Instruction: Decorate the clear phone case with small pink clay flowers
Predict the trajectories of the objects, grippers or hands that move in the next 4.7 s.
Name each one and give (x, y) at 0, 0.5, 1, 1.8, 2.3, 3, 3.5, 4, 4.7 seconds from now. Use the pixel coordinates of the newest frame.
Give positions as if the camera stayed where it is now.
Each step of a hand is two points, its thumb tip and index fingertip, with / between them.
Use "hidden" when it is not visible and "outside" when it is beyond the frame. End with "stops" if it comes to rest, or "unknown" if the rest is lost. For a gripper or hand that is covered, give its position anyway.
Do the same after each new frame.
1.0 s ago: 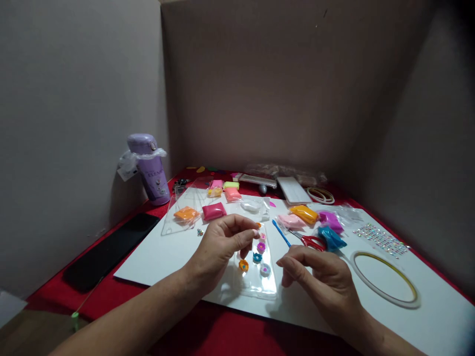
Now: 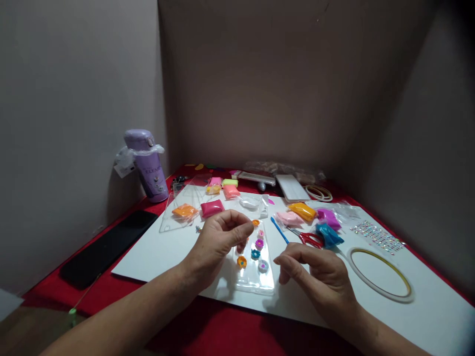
small pink clay piece: hidden hidden (257, 234) (262, 234) (261, 235) (265, 214) (269, 228) (268, 238) (270, 240)
left hand: (259, 224)/(250, 230) (259, 225)/(254, 229) (261, 228)/(257, 229) (264, 233)/(262, 232) (265, 237)/(258, 232) (277, 218)/(267, 215) (271, 225)/(266, 222) (269, 237)/(270, 235) (272, 241)/(274, 242)
right hand: (280, 258)/(283, 281) (279, 260)/(281, 280) (278, 261)/(282, 283) (278, 265)/(283, 287) (281, 252)/(276, 252) (266, 217)/(269, 224) (272, 231)/(269, 233) (272, 242)/(266, 242) (274, 247)/(271, 247)

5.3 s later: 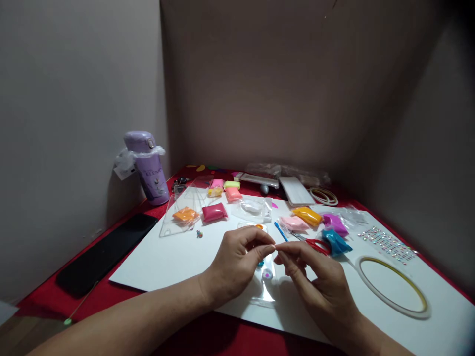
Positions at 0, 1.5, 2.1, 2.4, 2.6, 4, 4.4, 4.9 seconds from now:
left hand: (275, 246)/(277, 249) (277, 250)/(281, 251) (278, 250)/(280, 255) (278, 248)/(283, 248) (278, 250)/(279, 255) (277, 252)/(278, 258) stops
right hand: (281, 256)/(274, 250) (280, 257)/(274, 259) (281, 258)/(276, 259) (282, 256)/(277, 258) (282, 257)/(277, 258) (281, 254)/(277, 253) (280, 254)/(279, 256) (284, 254)/(277, 242)

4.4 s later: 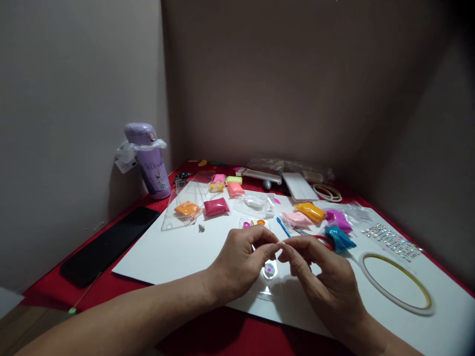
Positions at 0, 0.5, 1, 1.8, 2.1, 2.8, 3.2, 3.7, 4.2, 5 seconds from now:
left hand: (281, 247)/(282, 252) (282, 246)/(280, 254) (286, 244)/(281, 251) (281, 245)/(281, 253) (281, 245)/(277, 253) (285, 248)/(280, 257) (281, 242)/(279, 253) (277, 238)/(276, 253) (280, 242)/(278, 254) (280, 236)/(275, 253)
right hand: (283, 249)/(281, 251) (287, 249)/(280, 237) (284, 250)/(280, 250) (285, 250)/(280, 253) (283, 251)/(280, 256) (282, 250)/(281, 255) (286, 248)/(288, 260) (284, 249)/(287, 260) (283, 249)/(284, 261) (281, 250)/(283, 264)

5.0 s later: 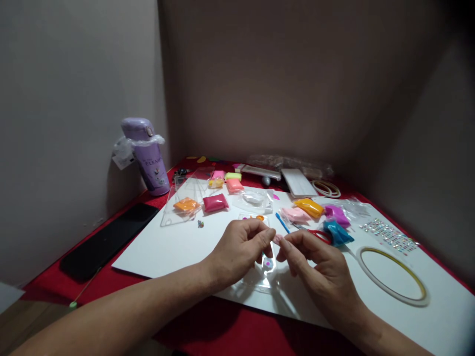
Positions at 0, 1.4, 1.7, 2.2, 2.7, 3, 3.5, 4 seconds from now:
left hand: (279, 230)/(274, 246) (287, 238)/(278, 248) (283, 240)/(279, 244) (287, 238)/(276, 245) (285, 240)/(275, 245) (283, 234)/(274, 244) (284, 238)/(276, 247) (278, 226)/(274, 243)

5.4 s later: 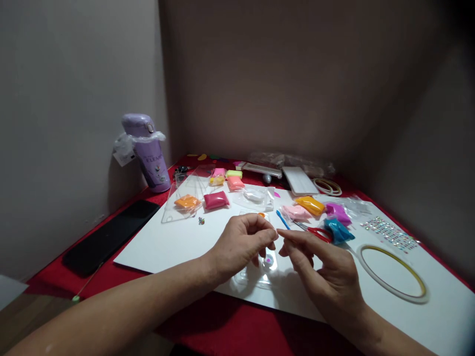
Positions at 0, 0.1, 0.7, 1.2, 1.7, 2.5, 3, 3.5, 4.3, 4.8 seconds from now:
right hand: (291, 244)/(279, 232) (292, 245)/(280, 234) (285, 244)/(281, 239) (286, 243)/(283, 237) (289, 237)/(282, 231) (281, 243)/(281, 252) (284, 240)/(282, 240) (287, 240)/(283, 238) (286, 242)/(282, 242) (279, 241)/(281, 254)

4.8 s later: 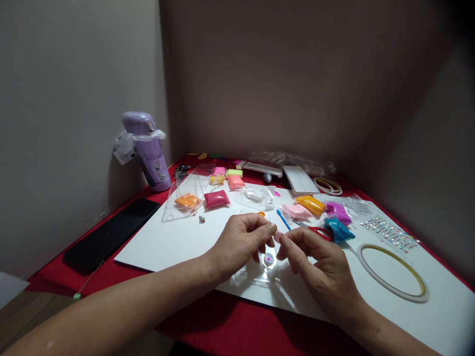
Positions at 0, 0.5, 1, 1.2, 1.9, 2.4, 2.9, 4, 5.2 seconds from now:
left hand: (283, 225)/(275, 241) (280, 227)/(277, 239) (283, 229)/(280, 235) (288, 234)/(278, 239) (287, 233)/(277, 241) (288, 233)/(277, 240) (286, 235)/(280, 240) (283, 235)/(277, 242) (280, 233)/(277, 239)

